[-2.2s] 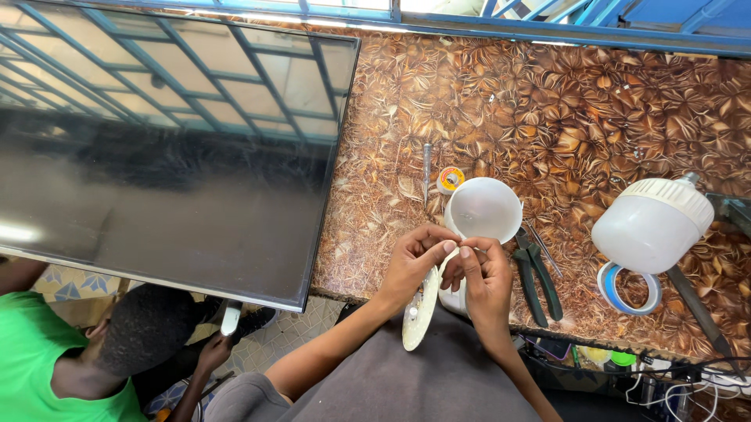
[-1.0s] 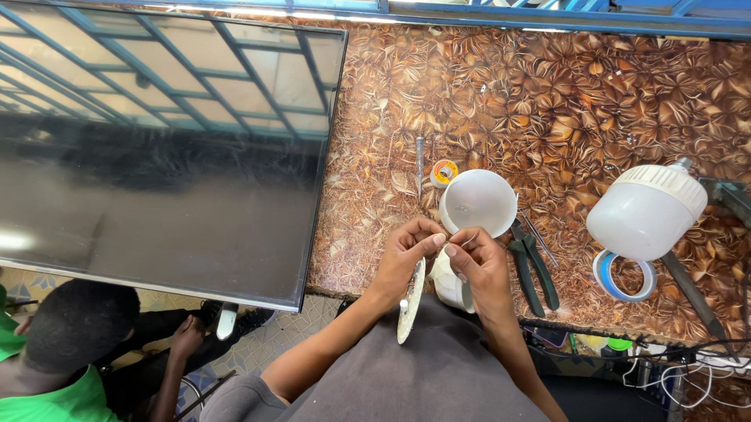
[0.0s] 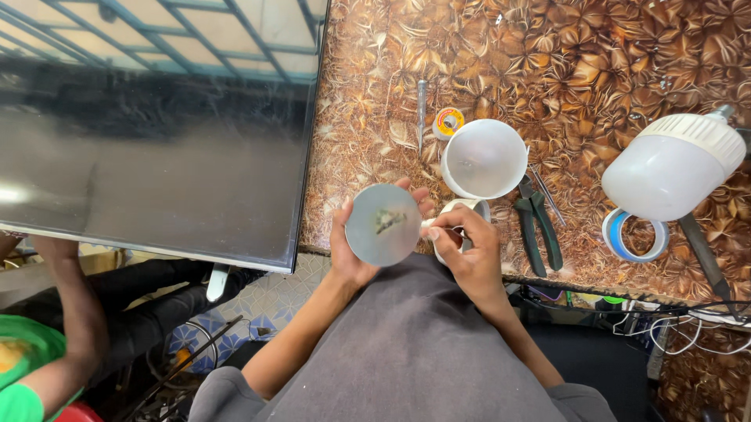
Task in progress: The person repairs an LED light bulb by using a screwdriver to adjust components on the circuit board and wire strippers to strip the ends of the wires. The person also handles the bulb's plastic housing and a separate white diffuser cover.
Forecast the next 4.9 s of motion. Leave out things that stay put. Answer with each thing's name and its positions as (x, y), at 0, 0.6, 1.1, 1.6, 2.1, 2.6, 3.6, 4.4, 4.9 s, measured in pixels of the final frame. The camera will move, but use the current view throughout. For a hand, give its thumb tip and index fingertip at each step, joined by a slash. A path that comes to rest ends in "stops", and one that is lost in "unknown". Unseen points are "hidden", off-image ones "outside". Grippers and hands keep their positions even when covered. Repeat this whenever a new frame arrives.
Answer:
round LED circuit board: (384, 225) (404, 217) (408, 221) (412, 222) (412, 219) (410, 219) (413, 220) (410, 219) (418, 208)
left hand: (351, 207)/(409, 186) (363, 202)/(432, 178) (372, 214)/(441, 184) (384, 223)/(443, 186) (385, 217)/(441, 182) (375, 207)/(441, 181) (387, 217)/(441, 182) (385, 214)/(439, 177) (407, 228)/(446, 175)

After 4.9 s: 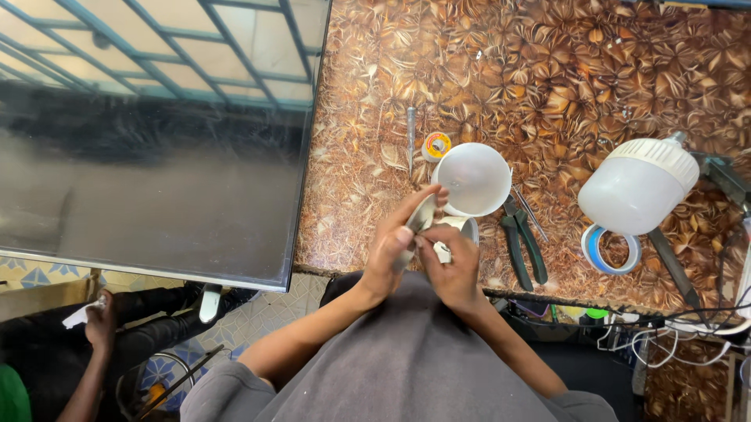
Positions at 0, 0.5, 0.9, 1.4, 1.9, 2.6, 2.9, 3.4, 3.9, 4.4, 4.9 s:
round LED circuit board: (419, 220) (457, 252) (462, 258) (428, 232) (399, 209) (372, 207) stops
white bulb base housing with wires: (456, 238) hidden hidden hidden (438, 247) (445, 250) (445, 253) (452, 255) (456, 258) (457, 253) (472, 247)
left hand: (408, 239)/(441, 192) (487, 319)/(465, 202) (496, 319)/(478, 218) unknown
right hand: (422, 242)/(420, 242) (461, 277)/(452, 252) (468, 267)/(460, 253) (458, 251)/(450, 244) (458, 239)/(454, 239) (464, 230)/(458, 229) (452, 226)/(446, 228) (468, 229)/(454, 233) (478, 231)/(482, 232) (481, 237)/(481, 238) (520, 238)/(535, 230)

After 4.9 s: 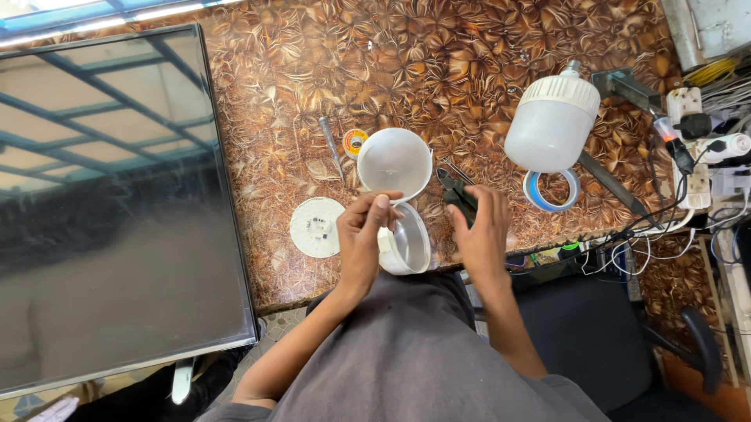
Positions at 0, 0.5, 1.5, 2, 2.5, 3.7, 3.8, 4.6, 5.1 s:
white bulb base housing with wires: (401, 241) (410, 245) (390, 228) (389, 227) (389, 229) (397, 238) (397, 240) (401, 243) (402, 243)
green-handled wire cutters: (460, 199) (480, 201) (454, 234) (454, 234) (456, 231) (454, 229) (451, 230) (447, 232) (445, 234)
left hand: (382, 201)/(394, 199) (417, 225)/(423, 244) (433, 242)/(434, 267) (434, 243)/(433, 267) (435, 239)/(441, 256) (430, 241)/(442, 246) (428, 240)/(439, 246) (423, 243)/(432, 243) (423, 244)/(431, 244)
right hand: (452, 213)/(463, 200) (468, 226)/(471, 202) (462, 238)/(445, 212) (459, 235)/(444, 220) (454, 221)/(448, 223) (445, 226)/(448, 233) (441, 230)/(442, 237) (431, 239)/(433, 244) (430, 245)/(432, 247)

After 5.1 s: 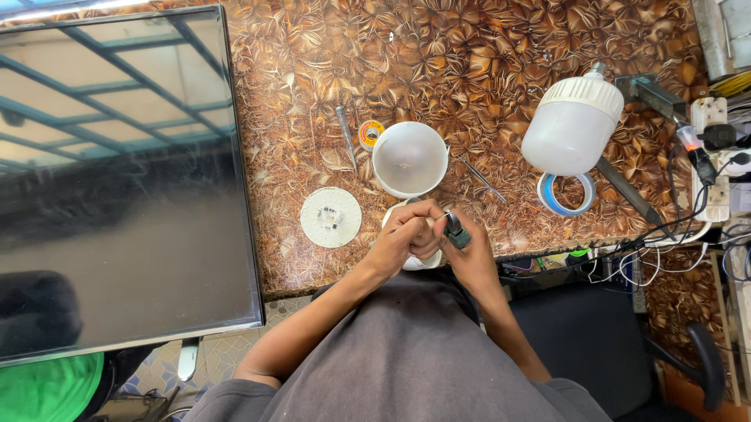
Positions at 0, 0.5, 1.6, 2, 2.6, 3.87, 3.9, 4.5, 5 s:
green-handled wire cutters: (455, 230) (460, 223) (451, 243) (469, 235) (479, 230) (456, 219) stops
left hand: (434, 238)/(442, 238) (433, 233)/(438, 238) (406, 199)/(420, 195) (436, 215)/(430, 191) (451, 220)/(445, 231) (433, 219)/(438, 223) (433, 219)/(439, 223) (435, 224)/(443, 228) (431, 234)/(443, 235)
right hand: (440, 240)/(442, 242) (443, 230)/(441, 225) (420, 249)/(424, 235) (436, 239)/(435, 235) (449, 227)/(449, 224) (455, 226)/(452, 213) (455, 226)/(452, 213) (461, 223)/(458, 220) (460, 224)/(459, 218)

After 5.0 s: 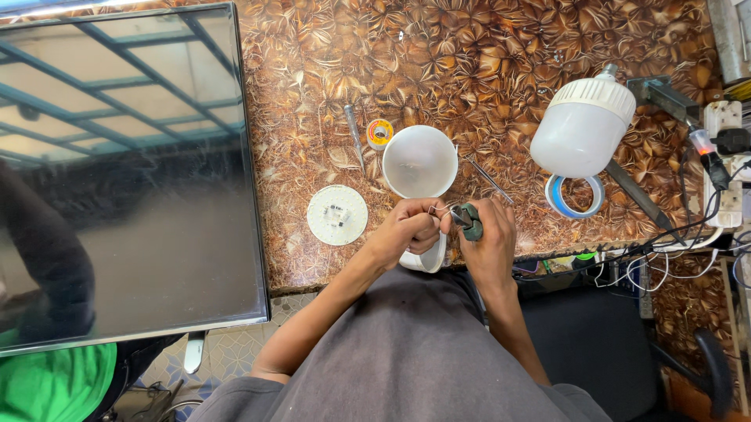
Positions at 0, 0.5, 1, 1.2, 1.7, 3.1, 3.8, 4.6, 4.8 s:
green-handled wire cutters: (468, 222) (467, 220) (469, 219) (469, 218) (462, 223) (483, 204) (470, 218) (465, 216) (472, 214)
left hand: (438, 233)/(450, 235) (445, 225)/(449, 235) (441, 227)/(448, 234) (435, 232)/(450, 234) (444, 227)/(449, 230) (436, 216)/(449, 230) (446, 223)/(447, 244) (437, 232)/(437, 233) (430, 228)/(428, 231)
right hand: (468, 224)/(466, 219) (469, 220)/(467, 214) (469, 220)/(467, 218) (470, 222)/(469, 220) (446, 229)/(448, 230) (474, 222)/(479, 202) (478, 227)/(464, 203) (444, 229)/(450, 221) (450, 221)/(455, 217)

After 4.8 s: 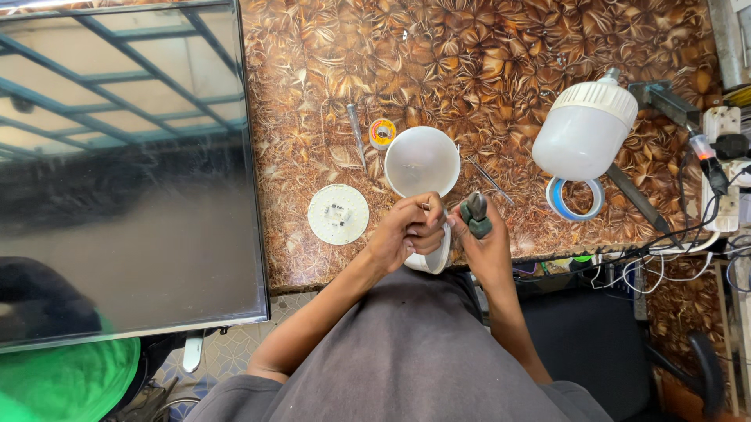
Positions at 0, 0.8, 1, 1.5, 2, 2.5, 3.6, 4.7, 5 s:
green-handled wire cutters: (475, 216) (482, 203) stops
left hand: (432, 228)/(431, 231) (434, 217)/(436, 234) (435, 217)/(437, 236) (446, 225)/(445, 246) (447, 219)/(456, 231) (446, 216)/(450, 214) (442, 216)/(447, 213) (436, 216)/(438, 213) (437, 216)/(439, 213)
right hand: (452, 222)/(457, 218) (473, 225)/(490, 200) (474, 230)/(494, 200) (451, 232)/(452, 209) (460, 217)/(456, 215) (473, 215)/(460, 227) (457, 219)/(452, 230) (451, 217)/(441, 229) (452, 213)/(446, 234)

